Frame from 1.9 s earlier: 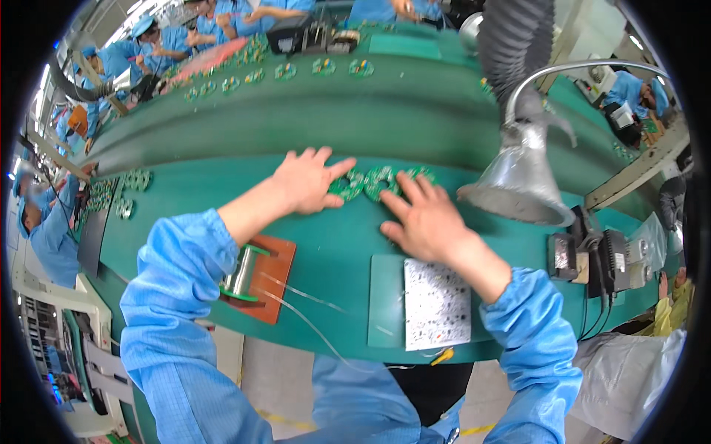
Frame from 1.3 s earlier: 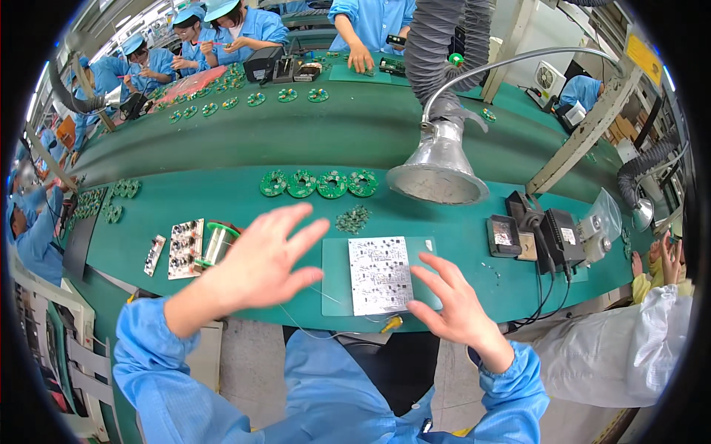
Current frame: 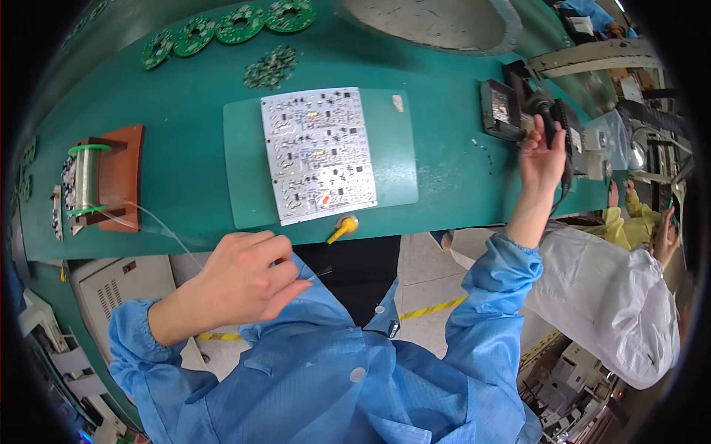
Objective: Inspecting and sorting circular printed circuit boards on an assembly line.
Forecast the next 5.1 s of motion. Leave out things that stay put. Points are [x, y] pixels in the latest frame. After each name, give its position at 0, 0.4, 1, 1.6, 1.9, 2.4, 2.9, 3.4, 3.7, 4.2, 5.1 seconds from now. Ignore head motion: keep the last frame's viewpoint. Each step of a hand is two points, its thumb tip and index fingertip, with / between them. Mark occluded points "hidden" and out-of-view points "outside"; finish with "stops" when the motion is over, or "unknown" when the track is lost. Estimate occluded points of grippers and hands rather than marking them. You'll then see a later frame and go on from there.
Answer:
metal tweezers: hidden hidden hidden hidden hidden hidden [182, 221] outside outside outside hidden
left hand: [296, 288]/[275, 282] [305, 295]/[296, 288] [373, 304]/[372, 298] [385, 279]/[382, 279] [386, 278]/[383, 277] [274, 332]/[261, 313] [124, 238]/[134, 247] outside outside outside outside
right hand: [560, 133]/[549, 119] [555, 145]/[547, 130] [222, 405]/[206, 386] [187, 430]/[184, 419] outside [286, 340]/[266, 329] [332, 295]/[347, 237] [408, 258]/[426, 219] [417, 255]/[435, 216] [437, 247]/[456, 215] [443, 252]/[457, 221]

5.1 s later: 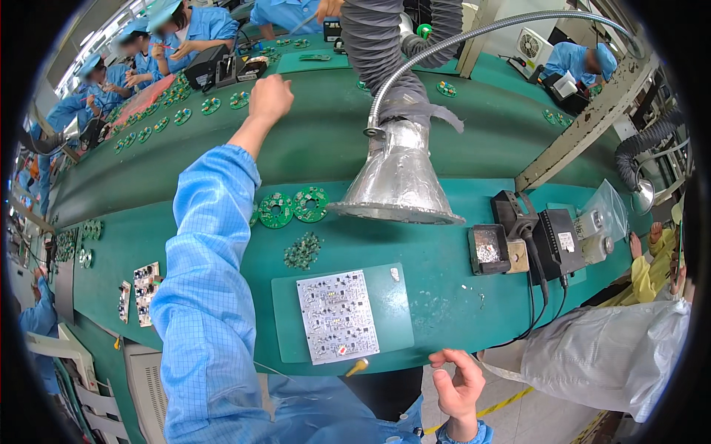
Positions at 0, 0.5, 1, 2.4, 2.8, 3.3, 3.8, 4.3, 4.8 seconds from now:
solder wire strand: [262, 386] [262, 386] [262, 386] [246, 366] [282, 368] [276, 378] [292, 402] [301, 398] [280, 373]
left hand: [285, 82]/[276, 88] [219, 301]/[214, 296] [200, 262]/[197, 259] [240, 360]/[246, 367] [282, 395]/[282, 389] [285, 386]/[287, 381] [312, 404]/[316, 394] [325, 403]/[327, 395] [315, 384]/[312, 367]
right hand: [434, 372]/[444, 348] [403, 395]/[406, 373] [398, 393]/[398, 368] [296, 373]/[276, 355] [312, 397]/[298, 390] [315, 392]/[302, 382] [342, 407]/[336, 402] [363, 389]/[363, 383] [370, 345]/[359, 335]

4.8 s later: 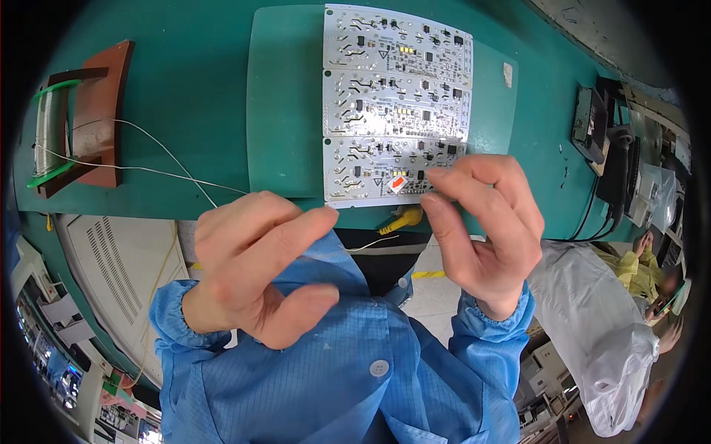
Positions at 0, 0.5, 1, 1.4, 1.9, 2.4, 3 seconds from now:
solder wire strand: [250, 231] [268, 246] [268, 250] [269, 251] stops
left hand: [327, 265]/[323, 223] [325, 261]/[308, 250] [322, 268]/[307, 252] [321, 269]/[306, 255] [320, 273]/[302, 257] [322, 281]/[303, 257] [332, 272]/[316, 269]
right hand: [442, 192]/[444, 170] [419, 196]/[460, 164] [423, 190]/[461, 167] [427, 190]/[448, 135] [427, 194]/[422, 152] [464, 186]/[570, 129] [605, 141]/[628, 125]

